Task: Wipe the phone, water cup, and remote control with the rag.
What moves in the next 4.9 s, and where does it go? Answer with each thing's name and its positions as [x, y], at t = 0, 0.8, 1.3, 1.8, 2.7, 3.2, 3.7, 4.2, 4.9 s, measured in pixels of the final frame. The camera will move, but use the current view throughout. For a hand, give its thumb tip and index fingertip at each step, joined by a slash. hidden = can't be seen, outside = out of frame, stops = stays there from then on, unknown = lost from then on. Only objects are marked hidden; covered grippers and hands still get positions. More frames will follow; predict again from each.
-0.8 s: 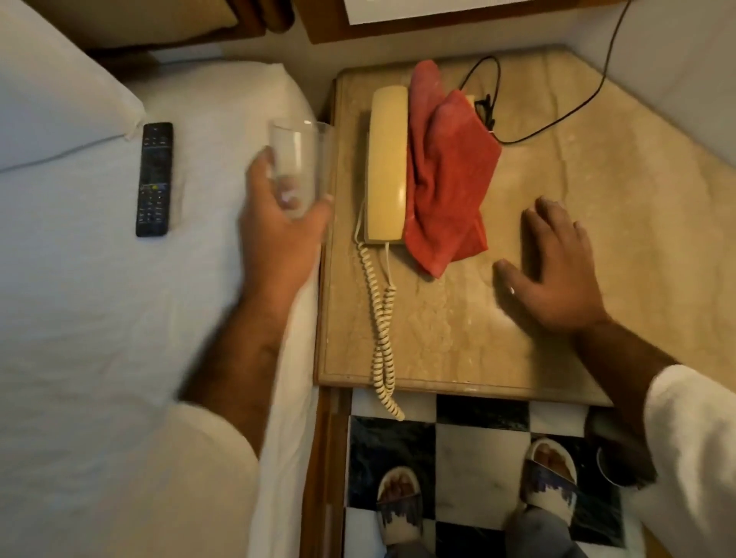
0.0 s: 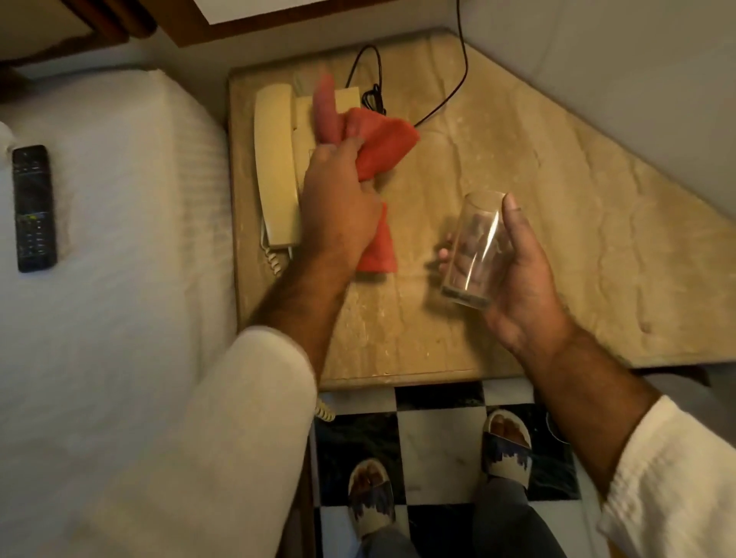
clear drinking glass: [477, 250] [441, 229] [446, 235] [450, 241] [429, 133] stops
red rag: [370, 161] [438, 334] [456, 287] [442, 285] [396, 279] [402, 279] [372, 302] [372, 302] [387, 298]
black remote control: [35, 208] [35, 208] [35, 208] [35, 208] [35, 208] [35, 208] [31, 201] [110, 186] [497, 278]
left hand: [364, 172]/[357, 125] [389, 271]/[416, 272] [455, 198]/[470, 211] [418, 187]/[437, 229] [402, 298]/[385, 260] [410, 299]/[389, 262] [133, 203]/[87, 216] [137, 204]/[122, 205] [397, 318]/[373, 266]
right hand: [505, 198]/[461, 219] [419, 213]/[448, 191] [439, 238]/[418, 253] [422, 253]/[417, 247] [399, 162]/[436, 95] [426, 244]/[463, 200] [419, 270]/[454, 225] [418, 268]/[452, 227] [522, 241]/[464, 241]

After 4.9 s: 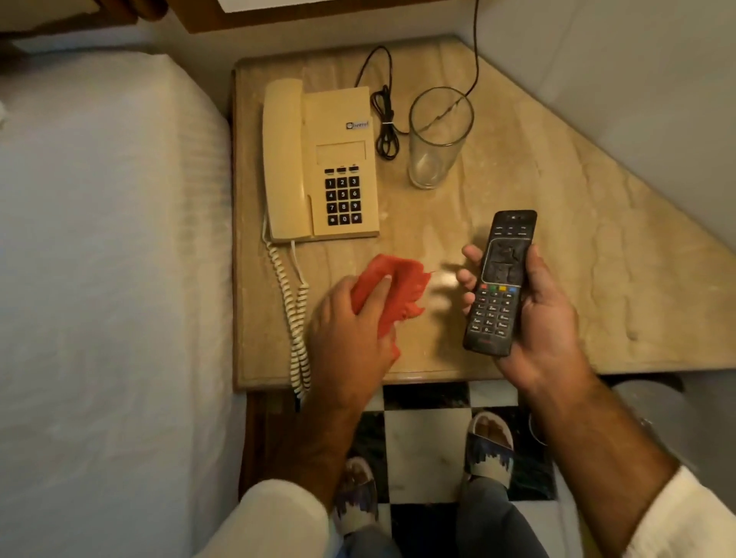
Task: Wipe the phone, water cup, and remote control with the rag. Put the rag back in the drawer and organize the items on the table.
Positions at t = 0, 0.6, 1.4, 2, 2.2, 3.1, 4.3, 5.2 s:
red rag: [389, 297] [468, 271] [436, 347] [431, 351] [430, 369] [374, 261] [362, 265] [368, 280]
black remote control: [501, 282] [450, 233] [435, 286] [428, 277] [444, 290] [436, 259] stops
wooden drawer: hidden hidden hidden hidden hidden hidden [394, 386] [375, 452]
left hand: [399, 317]/[377, 265] [466, 268]/[456, 233] [434, 331]/[418, 309] [433, 318]/[426, 306] [436, 343]/[424, 322] [399, 298]/[365, 251] [393, 392]/[405, 399] [378, 310]/[333, 260]
right hand: [525, 248]/[468, 245] [463, 274]/[431, 273] [455, 282]/[427, 266] [448, 284]/[426, 267] [462, 274]/[439, 264] [461, 266]/[492, 235] [400, 396]/[397, 391] [377, 298]/[339, 249]

